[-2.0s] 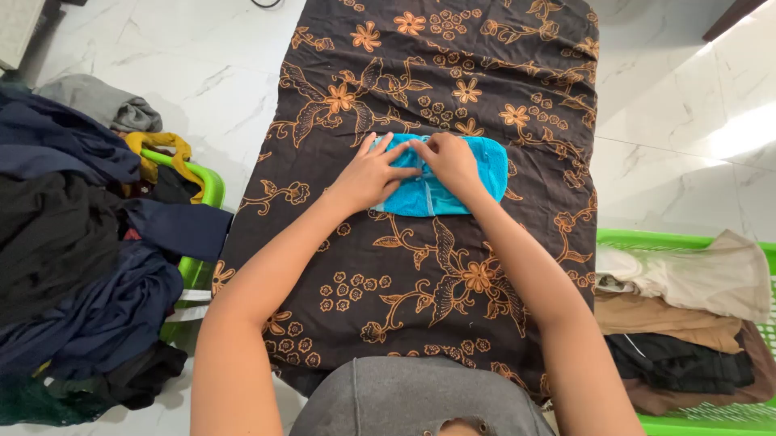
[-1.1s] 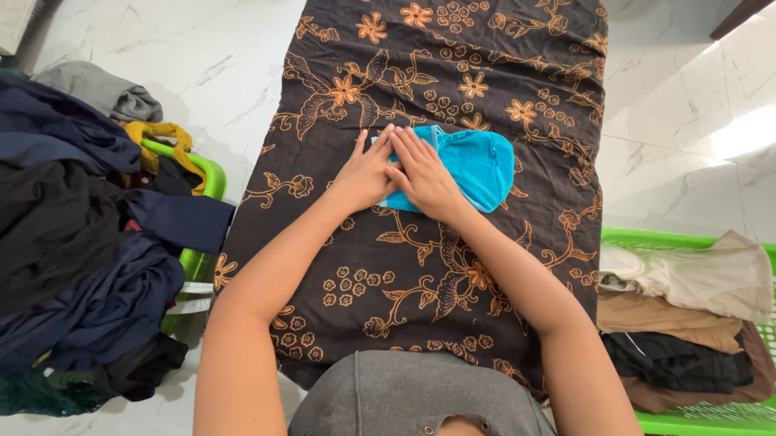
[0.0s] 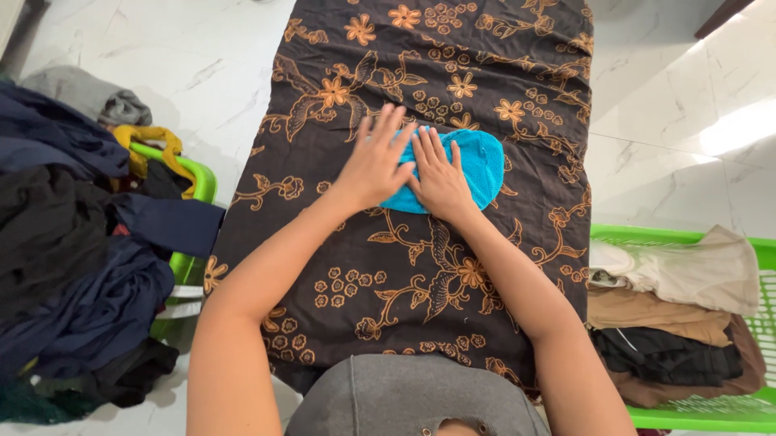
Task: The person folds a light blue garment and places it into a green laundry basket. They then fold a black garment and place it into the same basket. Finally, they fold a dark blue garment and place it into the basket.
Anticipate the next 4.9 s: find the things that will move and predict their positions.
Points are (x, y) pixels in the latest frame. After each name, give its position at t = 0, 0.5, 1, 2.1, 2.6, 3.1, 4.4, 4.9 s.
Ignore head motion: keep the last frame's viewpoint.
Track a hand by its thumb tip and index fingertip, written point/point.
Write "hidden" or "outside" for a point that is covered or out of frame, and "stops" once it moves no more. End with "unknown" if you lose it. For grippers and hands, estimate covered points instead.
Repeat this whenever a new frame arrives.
light blue underwear: (443, 171) (440, 170) (432, 170) (432, 169) (435, 169) (437, 168) (422, 168) (402, 168)
left hand: (412, 163)/(413, 122) (436, 174)/(417, 131) (422, 162)/(406, 130) (417, 164)/(422, 138) (419, 165)/(423, 138) (420, 164)/(423, 138) (406, 131)/(410, 128) (418, 108)/(422, 105)
right hand: (404, 175)/(414, 138) (407, 175)/(413, 138) (417, 168)/(418, 138) (449, 157)/(466, 130) (492, 148)/(511, 161) (487, 155)/(508, 155) (467, 145)/(475, 138) (404, 142)/(395, 133)

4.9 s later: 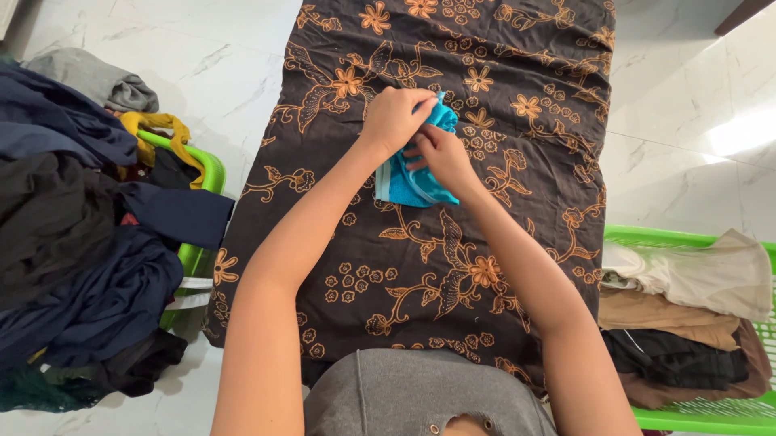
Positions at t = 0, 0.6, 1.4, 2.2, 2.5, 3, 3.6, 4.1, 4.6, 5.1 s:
left hand: (433, 101)/(438, 99) (426, 188)/(434, 163) (423, 199)/(424, 169) (395, 201)/(421, 182) (394, 170)/(420, 155) (421, 196)/(418, 139) (392, 143)/(391, 123) (424, 183)/(432, 146) (421, 185)/(418, 147) (420, 185)/(412, 143)
right hand: (418, 137)/(409, 127) (476, 143)/(465, 137) (401, 173)/(411, 136) (440, 159)/(422, 139) (423, 210)/(421, 151) (436, 167)/(431, 154) (452, 145)/(455, 127) (415, 177)/(417, 135) (412, 177)/(419, 139) (419, 170)/(430, 137)

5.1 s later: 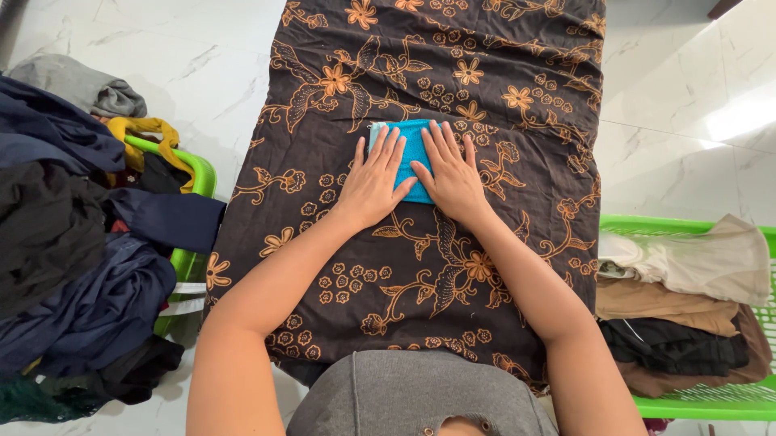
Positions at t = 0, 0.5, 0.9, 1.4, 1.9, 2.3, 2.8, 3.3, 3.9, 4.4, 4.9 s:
light blue underwear: (412, 161) (412, 156) (411, 163) (416, 164) (419, 162) (420, 161) (424, 161) (442, 155) (734, 228) (738, 343) (668, 345)
left hand: (414, 181)/(405, 138) (413, 182)/(403, 140) (413, 181)/(403, 141) (416, 181)/(405, 141) (417, 181)/(406, 141) (417, 180)/(405, 142) (417, 182)/(407, 144) (409, 165)/(402, 120) (521, 228)/(546, 201) (572, 272)/(596, 260) (575, 270)/(600, 259)
right hand: (412, 165)/(422, 132) (393, 189)/(395, 144) (409, 175)/(419, 135) (439, 152)/(462, 140) (433, 157)/(449, 149) (421, 144)/(435, 142) (418, 147)/(426, 135) (441, 149)/(441, 134) (682, 230)/(683, 218) (727, 353)/(734, 343) (656, 348)/(659, 339)

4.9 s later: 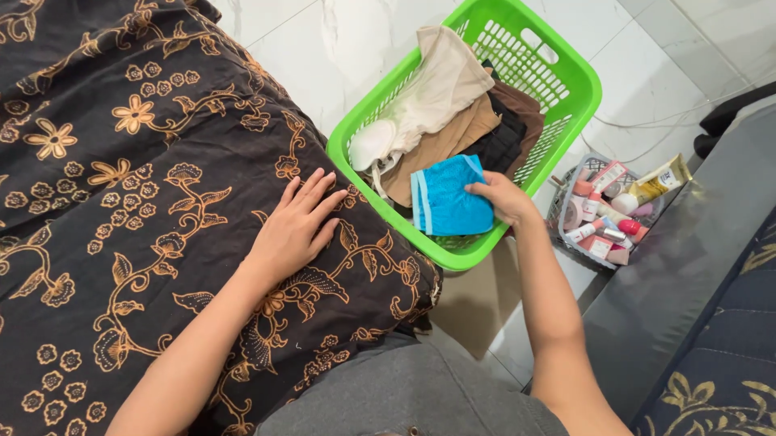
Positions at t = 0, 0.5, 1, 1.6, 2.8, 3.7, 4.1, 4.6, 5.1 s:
light blue underwear: (451, 197) (465, 172) (451, 162) (448, 167) (443, 167) (443, 167) (443, 167) hidden hidden
left hand: (339, 221)/(345, 193) (339, 222)/(346, 193) (338, 223)/(345, 195) (338, 223)/(344, 195) (426, 179)/(417, 143) (136, 319)/(106, 279) outside outside outside
right hand: (460, 191)/(457, 181) (485, 174)/(486, 165) (470, 166)/(476, 157) (415, 142)/(417, 114) (421, 97)/(421, 75) (268, 157)/(241, 119) (145, 298)/(98, 279) stops

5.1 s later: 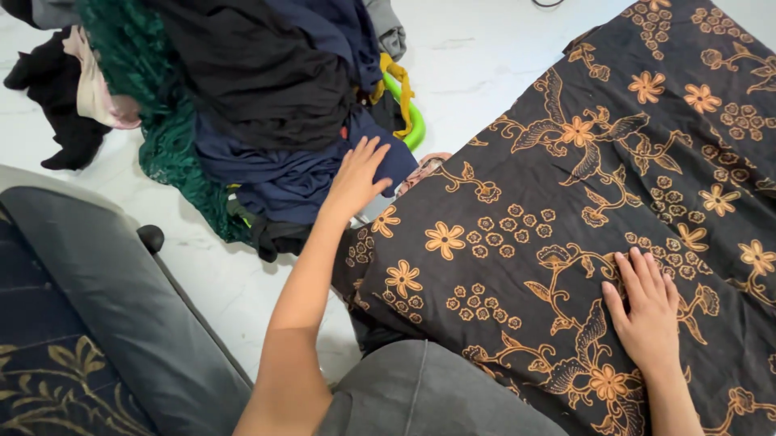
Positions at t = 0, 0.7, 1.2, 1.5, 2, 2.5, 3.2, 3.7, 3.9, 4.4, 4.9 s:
black bra: (386, 111) (386, 111) (386, 111) (386, 111) (386, 111) (389, 110) (348, 91) (375, 100) (365, 102) (471, 50) outside
navy blue garment: (309, 173) (292, 156) (304, 158) (285, 159) (273, 170) (272, 170) (300, 159) (305, 172) stops
left hand: (388, 182)/(387, 146) (266, 113)/(275, 116) (281, 108)/(285, 68) (371, 129)/(362, 110) (383, 91)/(378, 99) (379, 89)/(375, 90) (246, 45)/(251, 60) (323, 65)/(333, 65) (403, 140)/(380, 166) (445, 29)/(446, 23) outside
right hand: (607, 289)/(617, 255) (608, 288)/(618, 256) (608, 288)/(617, 256) (610, 289)/(620, 257) (610, 292)/(620, 260) (612, 290)/(621, 258) (613, 290)/(622, 260) (614, 293)/(624, 261) (614, 292)/(625, 260) (614, 294)/(622, 264) (765, 319)/outside

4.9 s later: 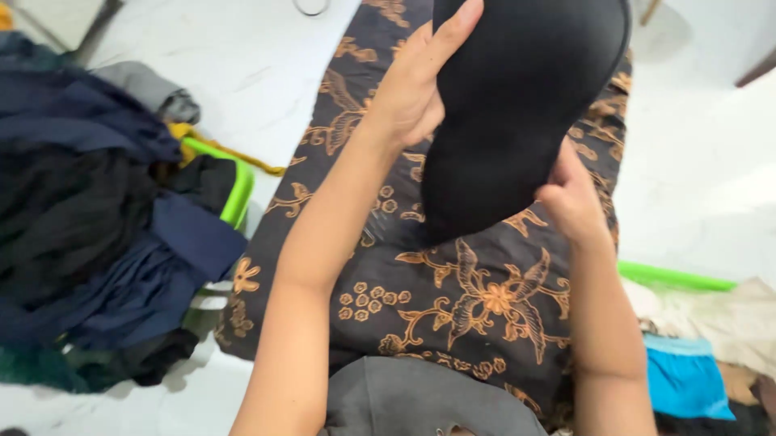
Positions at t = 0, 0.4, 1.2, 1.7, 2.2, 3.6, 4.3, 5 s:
black bra: (515, 109) (493, 106) (478, 205) (483, 205) (482, 213) (483, 202) (469, 200) (489, 176)
left hand: (472, 9)/(515, 10) (384, 24)/(415, 7) (272, 173)/(266, 155) (453, 209)/(463, 186) (494, 185)/(499, 176) (484, 177)/(488, 174) (457, 172)/(457, 169) (486, 145)/(506, 127)
right hand: (528, 184)/(536, 120) (595, 148)/(591, 144) (567, 201)/(564, 206) (591, 209)/(580, 195) (596, 183)/(604, 173) (536, 176)/(532, 173) (576, 219)/(576, 216) (574, 187)/(579, 174)

